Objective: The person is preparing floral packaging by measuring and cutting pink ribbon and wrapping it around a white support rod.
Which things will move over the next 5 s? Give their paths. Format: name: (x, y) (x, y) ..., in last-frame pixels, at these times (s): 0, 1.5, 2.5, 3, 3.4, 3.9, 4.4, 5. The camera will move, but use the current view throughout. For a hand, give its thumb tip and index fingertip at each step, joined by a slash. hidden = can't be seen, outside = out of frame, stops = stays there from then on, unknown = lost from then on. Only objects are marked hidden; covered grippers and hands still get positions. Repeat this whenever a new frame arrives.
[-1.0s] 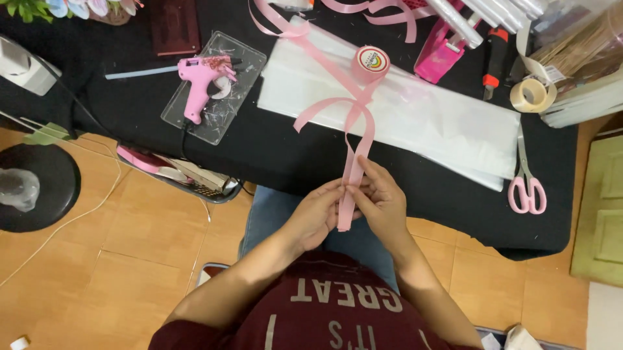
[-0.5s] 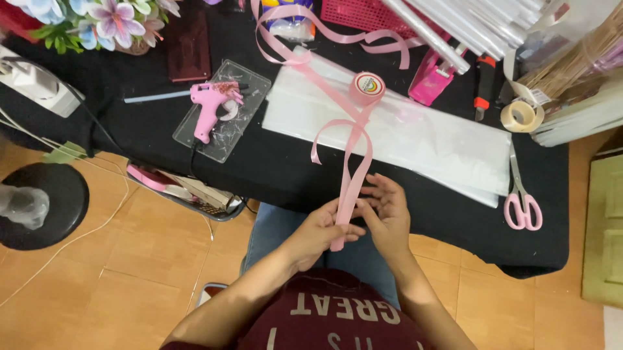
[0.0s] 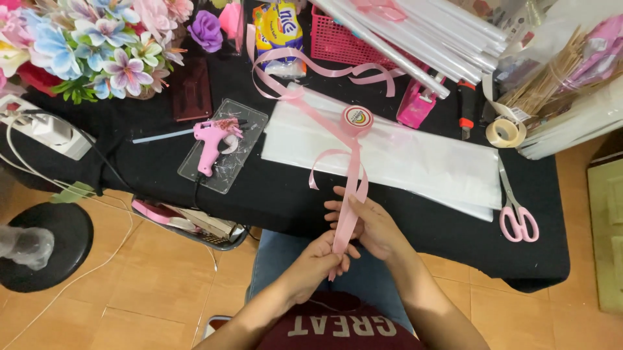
pink satin ribbon length: (349, 204) (357, 198) (340, 188) (341, 180) (343, 174) (346, 169) (352, 180) (360, 185)
pink ribbon spool: (356, 121) (356, 121) (361, 112) (362, 106) (362, 100) stops
left hand: (341, 256)/(356, 251) (372, 155)/(355, 157) (350, 128)/(348, 129) (353, 104)/(353, 116) (352, 97)/(351, 106) (352, 109)/(339, 109) (296, 213)/(293, 207) (335, 222)/(344, 220)
right hand: (351, 195)/(334, 189) (350, 173)/(343, 176) (373, 174)/(368, 166) (352, 190)/(334, 184) (343, 190)/(331, 188) (341, 188)/(332, 185) (346, 189)/(344, 185) (353, 194)/(355, 190)

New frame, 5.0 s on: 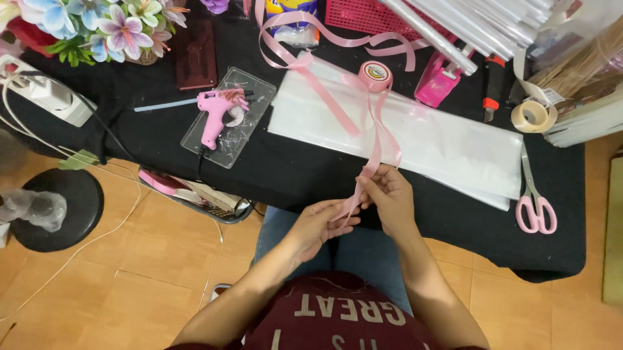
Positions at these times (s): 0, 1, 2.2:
pink satin ribbon length: (370, 167) (384, 179) (384, 175)
left hand: (341, 205)/(351, 202) (346, 226)/(351, 203) (355, 253)/(363, 229)
right hand: (362, 177)/(365, 172) (379, 187)/(385, 184) (373, 184)/(373, 164)

